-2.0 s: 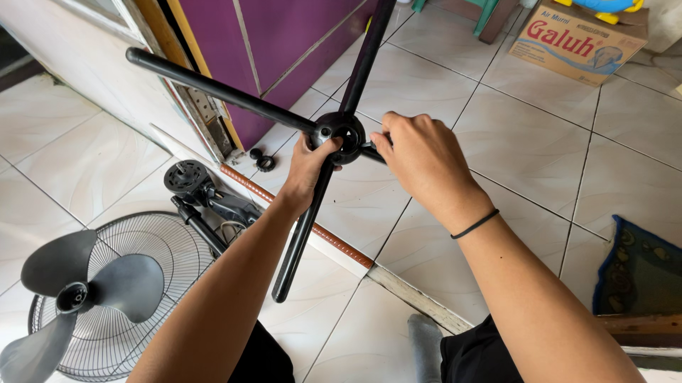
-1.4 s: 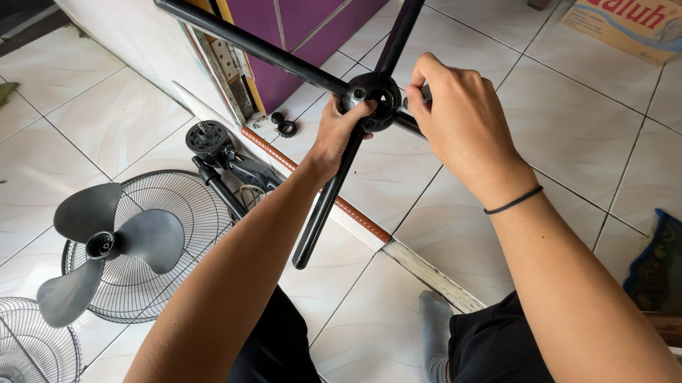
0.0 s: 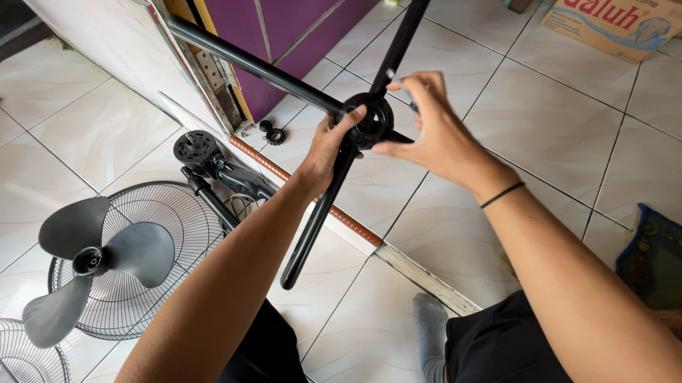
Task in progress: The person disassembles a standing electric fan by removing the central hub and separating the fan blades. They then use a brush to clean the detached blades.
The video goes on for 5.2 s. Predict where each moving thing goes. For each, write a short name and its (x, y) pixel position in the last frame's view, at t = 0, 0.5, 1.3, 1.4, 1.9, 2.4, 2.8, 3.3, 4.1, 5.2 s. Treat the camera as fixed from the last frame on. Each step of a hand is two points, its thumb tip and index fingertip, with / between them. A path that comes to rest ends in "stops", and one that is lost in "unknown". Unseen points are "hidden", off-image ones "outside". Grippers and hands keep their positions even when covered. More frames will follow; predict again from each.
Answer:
black cross-shaped fan base: (368, 119) (373, 126) (366, 125) (370, 130) (387, 142) (380, 140) (379, 137) (373, 134) (374, 140) (369, 139)
small black-handled screwdriver: (404, 91) (379, 103) (384, 124) (386, 126) (397, 133) (390, 129) (393, 126) (405, 111) (391, 118) (383, 121)
left hand: (357, 111)/(355, 116) (344, 102)/(364, 121) (346, 103)/(363, 115) (353, 107)/(368, 120) (380, 118)/(385, 131) (366, 113)/(370, 130) (363, 110)/(365, 128) (346, 104)/(363, 128) (345, 106)/(368, 133) (342, 106)/(358, 132)
right hand: (374, 152)/(389, 90) (362, 158)/(373, 98) (382, 135)/(381, 124) (384, 136)/(385, 126) (397, 121)/(417, 141) (386, 133)/(411, 136) (393, 125)/(425, 139) (384, 101)/(409, 124) (373, 118)/(397, 112) (375, 120)/(394, 121)

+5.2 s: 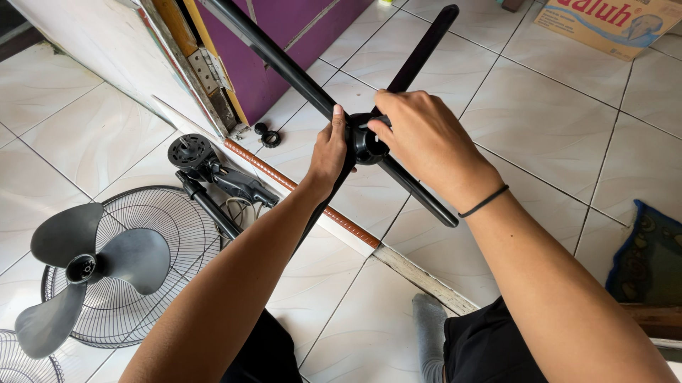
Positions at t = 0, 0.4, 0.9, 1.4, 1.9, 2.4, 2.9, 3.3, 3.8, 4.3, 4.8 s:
black cross-shaped fan base: (365, 139) (366, 142) (369, 146) (367, 146) (365, 145) (363, 148) (364, 149) (362, 145) (351, 145) (351, 139) (357, 141)
small black-handled screwdriver: (378, 121) (376, 118) (382, 121) (386, 122) hidden hidden hidden (377, 119) (354, 121) (367, 117) (379, 118)
left hand: (337, 107)/(354, 132) (337, 109)/(359, 133) (354, 114)/(364, 137) (351, 115)/(361, 137) (349, 111)/(360, 138) (346, 109)/(358, 137) (346, 110)/(359, 136) (342, 109)/(356, 132) (332, 110)/(345, 133) (330, 105)/(341, 129) (339, 106)/(345, 126)
right hand: (370, 120)/(389, 122) (365, 120)/(378, 110) (375, 113)/(385, 112) (377, 116)/(388, 114) (364, 114)/(381, 113) (360, 126)/(372, 107) (361, 119)/(378, 108) (355, 116)/(379, 110) (345, 118)/(356, 106) (355, 115)/(363, 108) (361, 117)/(378, 110)

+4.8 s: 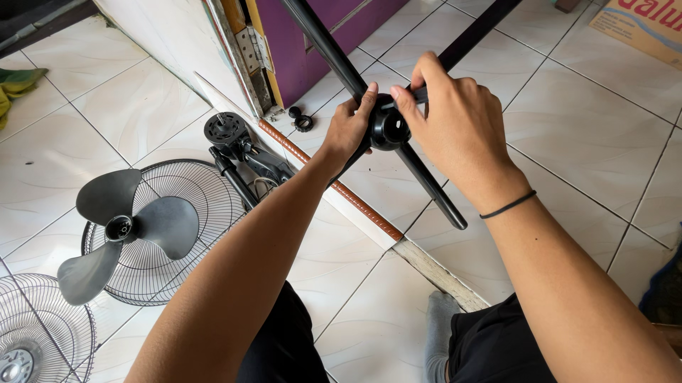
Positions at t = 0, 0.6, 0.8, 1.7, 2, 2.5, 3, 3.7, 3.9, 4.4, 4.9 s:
small black-handled screwdriver: (418, 96) (418, 103) (401, 105) (399, 102) (401, 103) (407, 115) (399, 114) (410, 111) (404, 108) (402, 119) (403, 135)
right hand: (399, 93)/(417, 87) (400, 108)/(419, 103) (389, 112)/(400, 102) (392, 102)/(405, 92) (391, 105)/(407, 96) (397, 114)/(409, 113) (395, 119)/(406, 116) (393, 110)/(411, 108) (391, 107)/(405, 106) (399, 122)/(398, 124) (400, 142)/(403, 140)

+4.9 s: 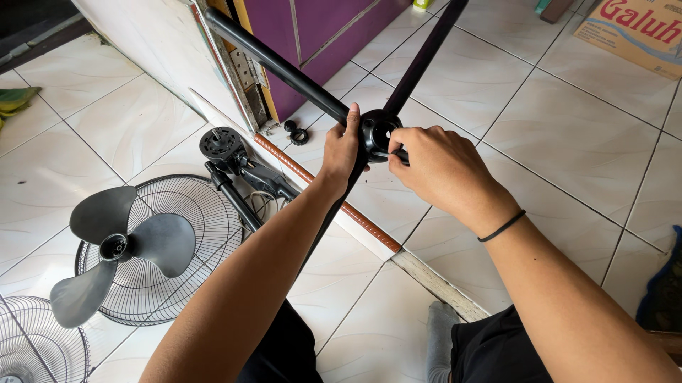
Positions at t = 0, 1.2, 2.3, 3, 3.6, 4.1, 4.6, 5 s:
small black-handled screwdriver: (397, 154) (411, 144) (405, 139) (386, 148) (387, 149) (388, 148) (389, 148) (399, 142)
right hand: (394, 161)/(398, 158) (393, 136)/(413, 152) (395, 141)/(414, 137) (382, 135)/(394, 138) (387, 136)/(400, 133) (389, 136)/(405, 135) (385, 141)/(396, 137) (386, 141)/(403, 132)

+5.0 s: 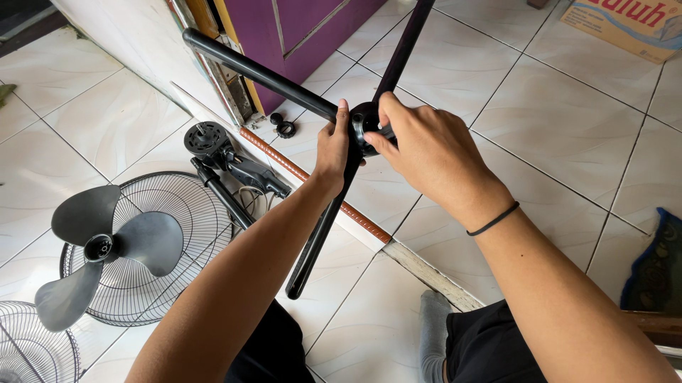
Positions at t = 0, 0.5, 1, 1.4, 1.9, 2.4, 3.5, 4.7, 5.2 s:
black cross-shaped fan base: (365, 129) (364, 127) (369, 178) (371, 188) stops
small black-handled screwdriver: (384, 134) (379, 137) (379, 183) (380, 189) (383, 188) (384, 187) (380, 191) hidden hidden
left hand: (342, 101)/(359, 128) (344, 101)/(357, 129) (351, 158)/(370, 177) (353, 174)/(369, 188) (359, 173)/(370, 189) (369, 176)/(352, 193) (380, 211)/(367, 168) (385, 209)/(374, 166) (380, 207)/(375, 168)
right hand: (371, 134)/(388, 124) (369, 132)/(383, 125) (378, 174)/(391, 172) (379, 185)/(393, 184) (382, 184)/(396, 184) (384, 185)/(396, 185) (379, 185)/(387, 180) (377, 182)/(395, 183) (383, 201)/(392, 201)

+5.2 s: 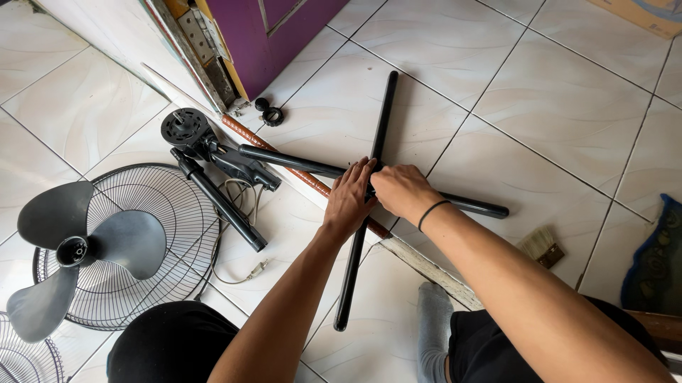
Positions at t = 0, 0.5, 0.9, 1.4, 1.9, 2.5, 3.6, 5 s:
small black-handled screwdriver: hidden (408, 171) (397, 175) (390, 176) (391, 176) (393, 176) (396, 174) hidden
right hand: (381, 194)/(391, 194) (412, 175)/(412, 171) (408, 178)/(408, 177) (402, 178)/(410, 178) (399, 177)/(409, 176) (405, 175)/(411, 177) (393, 159)/(409, 162) (399, 175)/(405, 177)

